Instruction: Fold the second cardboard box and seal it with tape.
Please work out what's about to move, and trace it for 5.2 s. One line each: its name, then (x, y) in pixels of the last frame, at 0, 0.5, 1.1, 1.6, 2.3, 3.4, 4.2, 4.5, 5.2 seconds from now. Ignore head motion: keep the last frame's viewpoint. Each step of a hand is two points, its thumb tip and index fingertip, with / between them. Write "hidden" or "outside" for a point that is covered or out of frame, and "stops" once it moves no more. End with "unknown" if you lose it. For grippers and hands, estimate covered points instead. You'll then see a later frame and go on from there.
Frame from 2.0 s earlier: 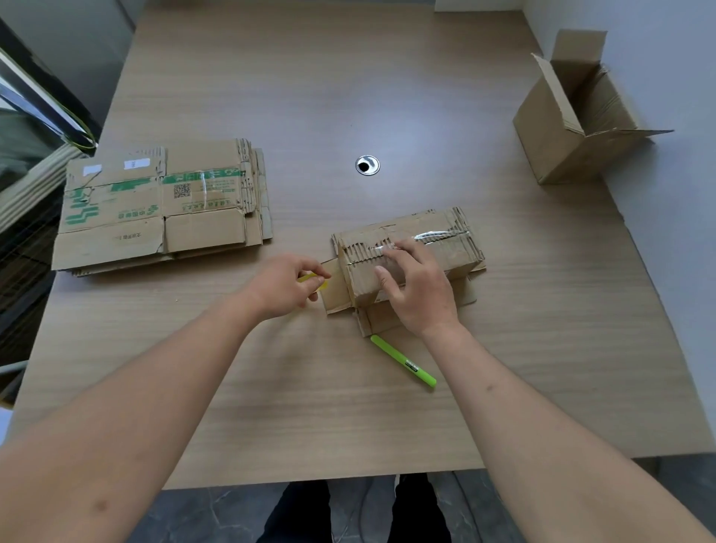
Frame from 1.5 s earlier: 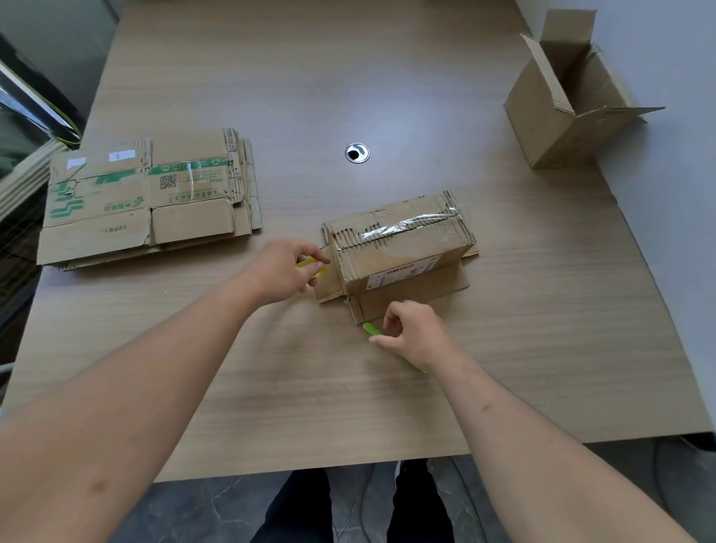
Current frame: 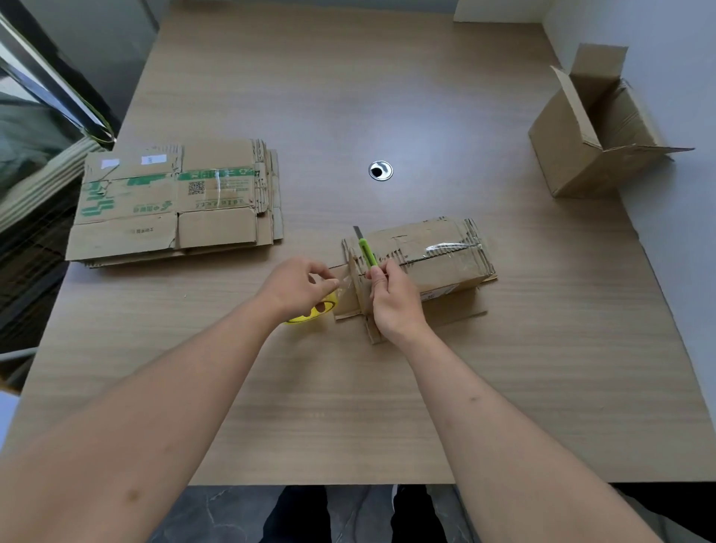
small taped cardboard box: (423, 263) (417, 259) (406, 256) (402, 258) (402, 258) (402, 258) (410, 245) (420, 225) (422, 226)
green utility knife: (371, 260) (370, 257) (369, 255) (364, 306) (356, 306) (355, 346) (370, 354) stops
yellow roll of clear tape: (310, 307) (301, 305) (299, 307) (301, 311) (322, 300) (287, 298) (290, 280) (304, 270) (353, 280)
left hand: (339, 279)/(335, 286) (322, 280)/(323, 282) (321, 278)/(320, 282) (322, 280)/(319, 285) (340, 283)/(338, 288) (304, 271)/(303, 274) (301, 257)/(301, 260) (318, 248)/(316, 250) (374, 258)/(373, 259)
right hand: (376, 266)/(371, 281) (376, 262)/(372, 280) (372, 261)/(372, 280) (366, 314)/(372, 325) (369, 326)/(363, 320) (354, 342)/(370, 339) (354, 270)/(374, 246) (384, 271)/(390, 247) (410, 256)/(404, 246)

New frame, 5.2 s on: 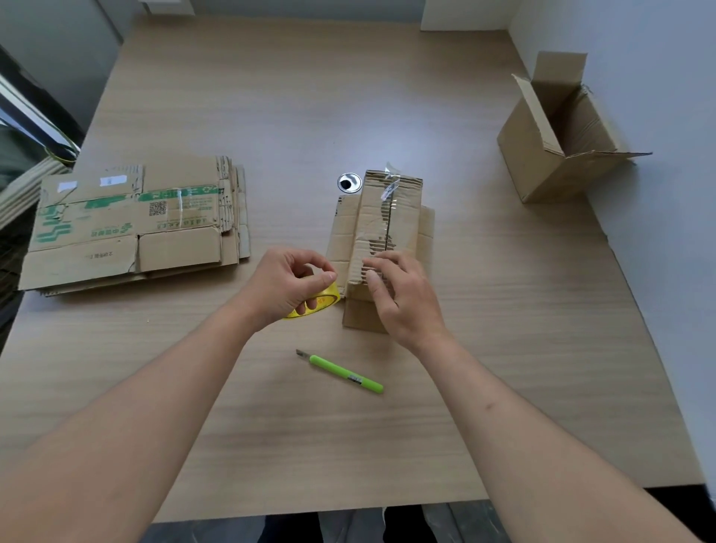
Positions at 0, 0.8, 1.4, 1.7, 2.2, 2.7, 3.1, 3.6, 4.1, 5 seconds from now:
small taped cardboard box: (384, 241) (386, 240) (386, 240) (386, 240) (386, 240) (386, 240) (390, 235) (385, 238) (369, 243) (368, 241)
yellow roll of clear tape: (312, 300) (338, 299) (331, 289) (314, 271) (319, 275) (329, 274) (331, 276) (334, 282) (327, 294) (300, 288)
left hand: (333, 277)/(333, 278) (361, 284)/(358, 287) (342, 279)/(354, 270) (347, 275)/(330, 248) (349, 277)/(354, 238) (353, 273)/(363, 251) (356, 271)/(364, 250) (359, 279)/(364, 256) (353, 293)/(358, 266) (316, 283)/(313, 281)
right hand: (371, 273)/(366, 261) (368, 295)/(369, 292) (401, 286)/(404, 287) (414, 291)/(417, 293) (424, 295)/(425, 298) (422, 288)/(425, 291) (422, 282)/(441, 279) (389, 296)/(393, 283) (358, 295)/(389, 294) (349, 279)/(379, 285)

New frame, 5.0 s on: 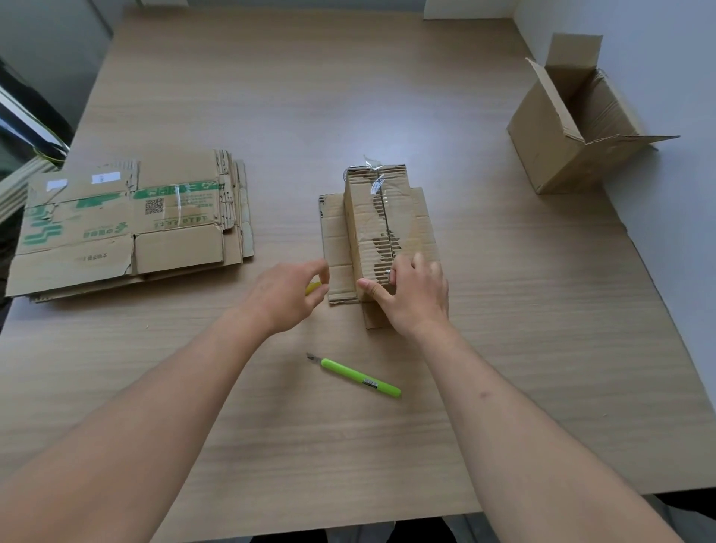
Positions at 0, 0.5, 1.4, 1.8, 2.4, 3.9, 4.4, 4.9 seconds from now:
small taped cardboard box: (383, 235) (385, 232) (385, 232) (385, 232) (385, 232) (424, 226) (448, 240) (450, 246)
green utility knife: (356, 375) (350, 374) (362, 320) (359, 336) (354, 359) (361, 364) stops
yellow roll of clear tape: (310, 288) (317, 284) (314, 287) (326, 280) (291, 282) (325, 247) (334, 245) (329, 239)
left hand: (327, 282)/(323, 280) (333, 280)/(328, 281) (329, 283)/(327, 286) (343, 276)/(342, 281) (310, 275)/(311, 281) (342, 238)/(344, 242) (349, 234)/(351, 238) (342, 230)/(343, 234)
right hand: (363, 276)/(395, 282) (346, 386)/(365, 361) (358, 331)/(368, 333) (356, 341)/(370, 354) (351, 372)/(372, 362) (430, 272)/(433, 222) (433, 276)/(453, 232) (374, 243)/(415, 222)

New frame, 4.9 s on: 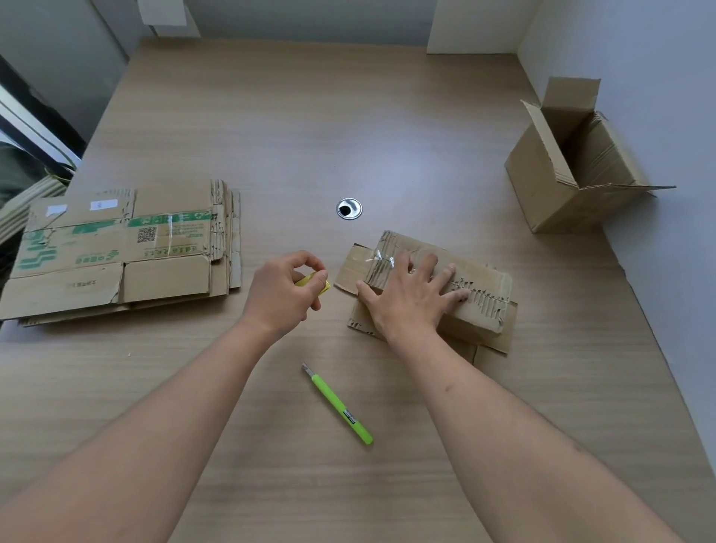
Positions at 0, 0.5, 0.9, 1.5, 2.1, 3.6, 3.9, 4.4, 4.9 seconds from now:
small taped cardboard box: (436, 289) (396, 241) (358, 257) (366, 260) (370, 264) (368, 262) (367, 262) (366, 261) (360, 262)
yellow roll of clear tape: (309, 281) (295, 279) (311, 286) (323, 311) (348, 339) (317, 320) (318, 317) (322, 311) (325, 314)
left hand: (323, 271)/(324, 277) (310, 266)/(309, 270) (326, 274)/(325, 278) (341, 303)/(340, 308) (362, 328)/(365, 329) (338, 312)/(349, 273) (337, 311)/(347, 276) (341, 306)/(350, 275) (344, 308)/(351, 275)
right hand: (358, 282)/(402, 261) (390, 304)/(383, 257) (373, 319)/(369, 278) (372, 311)/(377, 284) (376, 322)/(373, 318) (424, 291)/(423, 293) (412, 294)/(410, 294) (407, 298)/(410, 292) (348, 309)/(376, 310)

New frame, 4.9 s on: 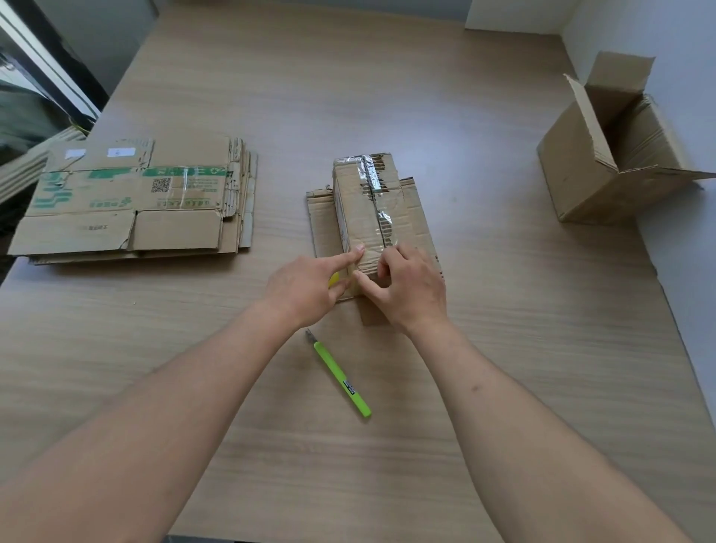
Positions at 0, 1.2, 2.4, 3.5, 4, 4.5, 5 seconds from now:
green utility knife: (340, 376) (340, 376) (339, 314) (331, 355) stops
yellow roll of clear tape: (333, 279) (299, 281) (296, 287) (272, 274) (284, 264) (296, 266) (295, 263)
left hand: (354, 274)/(364, 241) (314, 278)/(311, 280) (315, 278)/(309, 285) (289, 263)/(285, 269) (301, 253)/(299, 258) (314, 254)/(310, 259) (313, 250)/(308, 254)
right hand: (358, 275)/(387, 280) (350, 278)/(373, 281) (333, 321)/(346, 329) (335, 283)/(350, 264) (339, 271)/(359, 252) (344, 274)/(359, 255) (355, 275)/(362, 255)

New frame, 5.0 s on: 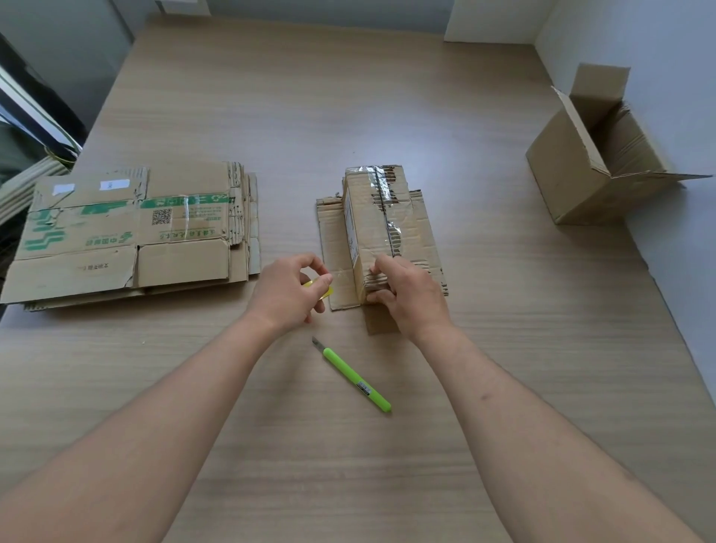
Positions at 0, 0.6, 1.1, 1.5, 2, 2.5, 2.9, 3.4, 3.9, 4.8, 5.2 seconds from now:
small taped cardboard box: (383, 235) (390, 239) (407, 240) stops
yellow roll of clear tape: (313, 289) (321, 288) (341, 307) (337, 310) (343, 318) (345, 320) (340, 320) (345, 305) (347, 294) (311, 310) (259, 334)
left hand: (330, 274)/(326, 279) (338, 272)/(334, 279) (357, 293)/(353, 298) (353, 293)/(349, 298) (361, 305)/(352, 306) (367, 308)/(356, 312) (359, 303)/(349, 306) (371, 302)/(359, 304) (367, 285)/(359, 289) (321, 326)/(327, 293) (282, 354)/(282, 316)
right hand: (372, 295)/(378, 275) (371, 297)/(393, 281) (386, 268)/(379, 264) (370, 277)/(370, 277) (369, 303)/(371, 293) (375, 304)/(373, 297) (375, 296)/(378, 297) (365, 307)/(369, 308) (376, 283)/(369, 283) (343, 302)/(347, 300) (395, 286)/(403, 261)

